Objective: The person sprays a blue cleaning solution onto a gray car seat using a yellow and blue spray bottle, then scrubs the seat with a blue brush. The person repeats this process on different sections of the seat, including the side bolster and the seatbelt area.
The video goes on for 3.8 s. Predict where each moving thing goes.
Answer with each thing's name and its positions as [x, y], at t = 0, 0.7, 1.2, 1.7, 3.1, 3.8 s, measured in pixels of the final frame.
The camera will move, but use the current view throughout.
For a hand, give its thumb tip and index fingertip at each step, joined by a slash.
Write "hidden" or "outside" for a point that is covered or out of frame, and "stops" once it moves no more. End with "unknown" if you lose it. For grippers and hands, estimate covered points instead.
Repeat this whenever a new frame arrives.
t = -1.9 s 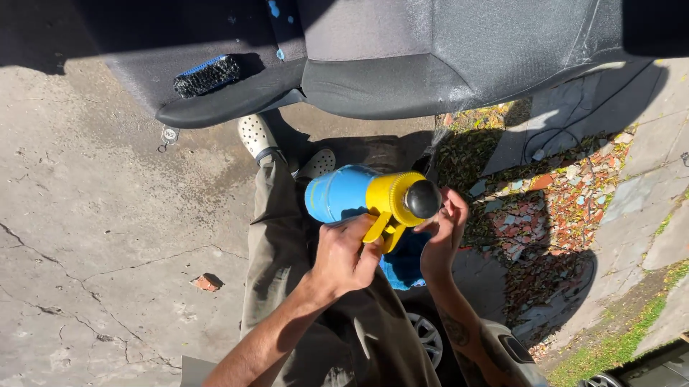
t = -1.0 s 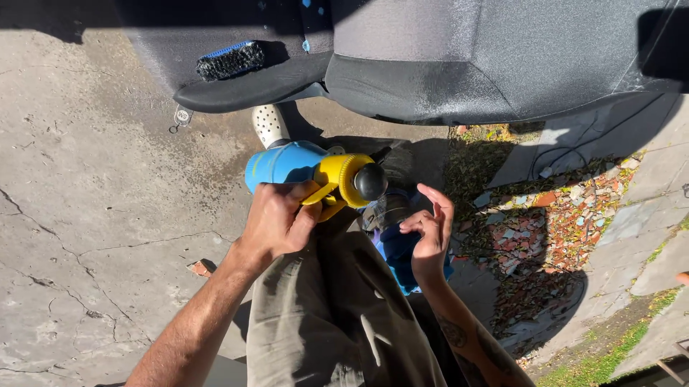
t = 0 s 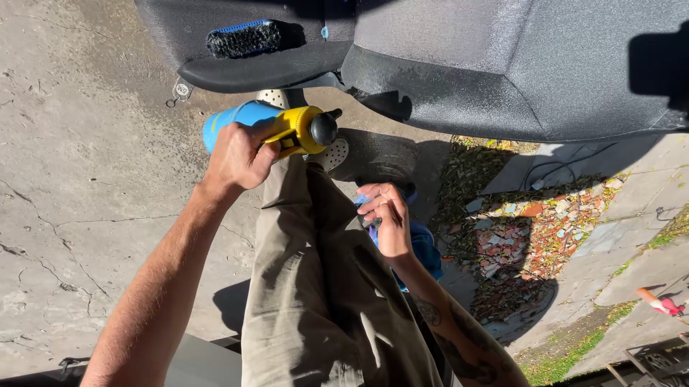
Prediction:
yellow and blue spray bottle: [271, 129] [265, 91] [270, 79] [310, 95] [236, 103] outside
blue scrub brush with black bristles: [243, 39] [243, 39] [243, 39] [243, 39] [243, 39] [262, 53]
left hand: [279, 147]/[269, 149] [272, 88]/[266, 102] [272, 86]/[276, 86] [308, 121]/[290, 129] [239, 137]/[234, 132] [224, 9]/outside
right hand: [377, 206]/[368, 199] [375, 205]/[360, 191] [375, 201]/[363, 185] [403, 163]/[394, 151] [351, 167]/[340, 153] [270, 85]/[273, 57]

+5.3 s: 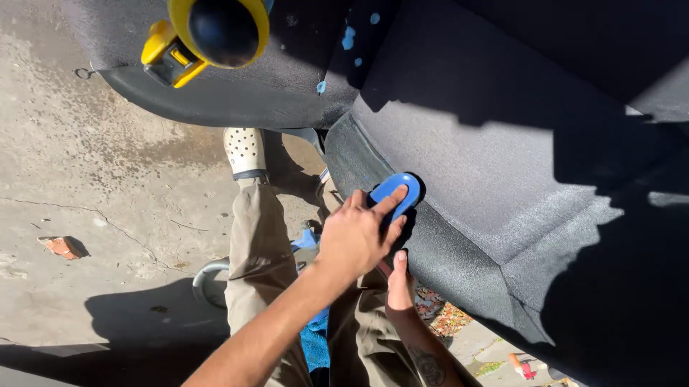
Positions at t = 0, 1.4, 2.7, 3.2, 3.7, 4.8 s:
blue scrub brush with black bristles: [393, 198] [326, 115] [311, 140] [347, 204] [359, 182] [398, 193]
left hand: [392, 195]/[391, 168] [334, 129]/[329, 120] [323, 158]/[311, 141] [360, 216]/[353, 189] [366, 199]/[360, 175] [390, 208]/[385, 183]
right hand: [400, 238]/[397, 244] [402, 263]/[401, 237] [404, 249]/[393, 233] [403, 255]/[390, 235] [394, 264]/[390, 261] [379, 265]/[376, 274]

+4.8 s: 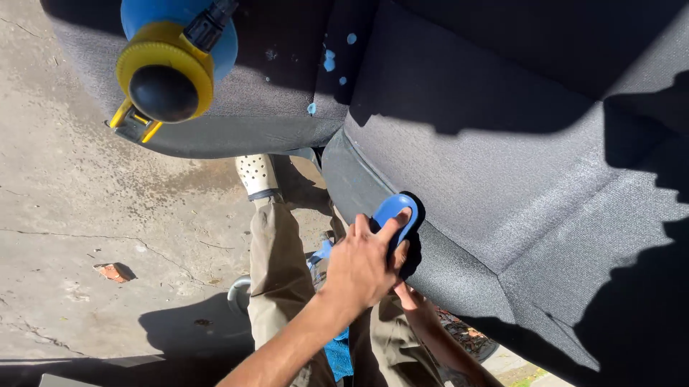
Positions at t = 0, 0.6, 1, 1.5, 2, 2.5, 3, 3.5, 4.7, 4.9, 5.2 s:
blue scrub brush with black bristles: [394, 219] [334, 147] [327, 146] [321, 139] [330, 178] [384, 220] [445, 238] [403, 195] [450, 268] [337, 180] [486, 294]
left hand: [394, 229]/[389, 204] [351, 165]/[341, 151] [341, 165]/[331, 148] [338, 155]/[327, 140] [347, 191]/[334, 171] [389, 223]/[382, 196] [439, 247]/[443, 220] [408, 217]/[405, 190] [450, 267]/[438, 239] [362, 186]/[342, 169] [494, 294]/[476, 268]
right hand: [396, 282]/[394, 290] [402, 282]/[401, 278] [402, 285]/[393, 278] [408, 282]/[399, 278] [409, 288]/[401, 272] [417, 290]/[414, 297] [496, 380]/[500, 363] [544, 336]/[559, 310] [596, 318]/[588, 315] [596, 322]/[592, 321] [602, 335]/[604, 339]

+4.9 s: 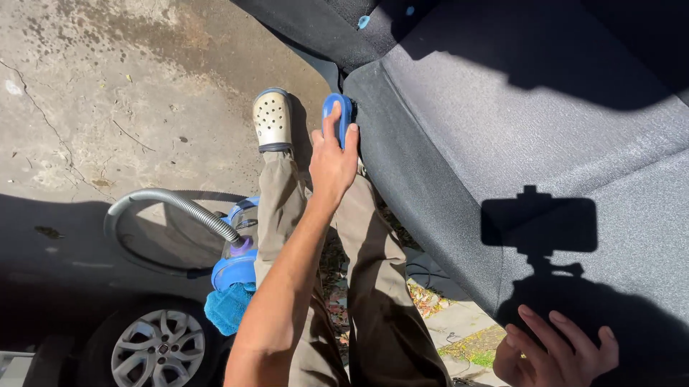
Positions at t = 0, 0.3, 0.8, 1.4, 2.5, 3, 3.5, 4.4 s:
blue scrub brush with black bristles: [337, 119] [442, 280] [432, 262] [395, 181] [416, 177] [385, 140] [418, 166] [379, 210]
left hand: [362, 137]/[345, 111] [447, 282]/[445, 253] [436, 278]/[440, 249] [409, 213]/[405, 183] [420, 205]/[425, 175] [404, 170]/[405, 140] [424, 199]/[427, 163] [407, 241]/[389, 208]
right hand: [513, 327]/[511, 325] [512, 339]/[518, 341] outside/[532, 384] outside [472, 386]/outside [474, 382]/outside outside outside

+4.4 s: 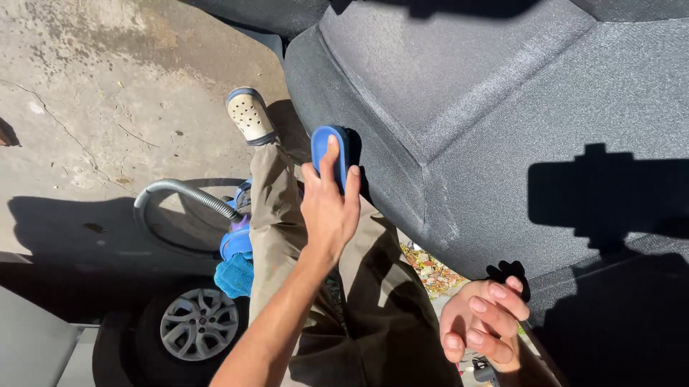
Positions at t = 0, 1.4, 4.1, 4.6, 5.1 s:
blue scrub brush with black bristles: [329, 157] [386, 242] [398, 96] [401, 57] [401, 54]
left hand: [362, 184]/[341, 154] [408, 249]/[384, 213] [416, 121]/[412, 93] [356, 172]/[346, 145] [344, 158]/[338, 137]
right hand: [462, 342]/[476, 336] [475, 356]/[484, 342] [393, 117]/[406, 105] [397, 78]/[403, 49] [393, 72]/[398, 46]

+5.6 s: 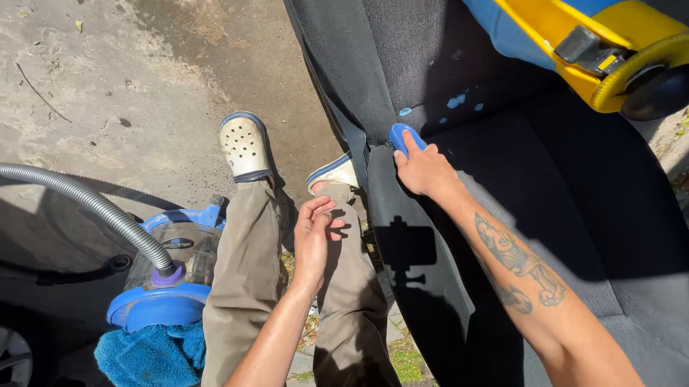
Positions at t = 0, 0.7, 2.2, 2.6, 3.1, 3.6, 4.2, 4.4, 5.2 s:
yellow and blue spray bottle: [576, 45] [576, 45] [576, 45] [576, 45] [576, 45] [576, 45] [576, 45] outside outside
blue scrub brush with black bristles: [408, 143] [400, 241] [414, 264] [447, 324] [452, 336] [419, 304] outside outside hidden
left hand: [326, 217]/[328, 199] [327, 204]/[334, 190] [316, 188]/[323, 175] [320, 205]/[324, 191] [336, 246]/[344, 232] [281, 204]/[291, 185] outside outside outside
right hand: [400, 154]/[408, 135] [410, 266]/[392, 231] [412, 282]/[407, 244] [439, 331]/[439, 291] [428, 326]/[436, 286] [394, 298]/[397, 257] [247, 16]/[256, 2] outside outside

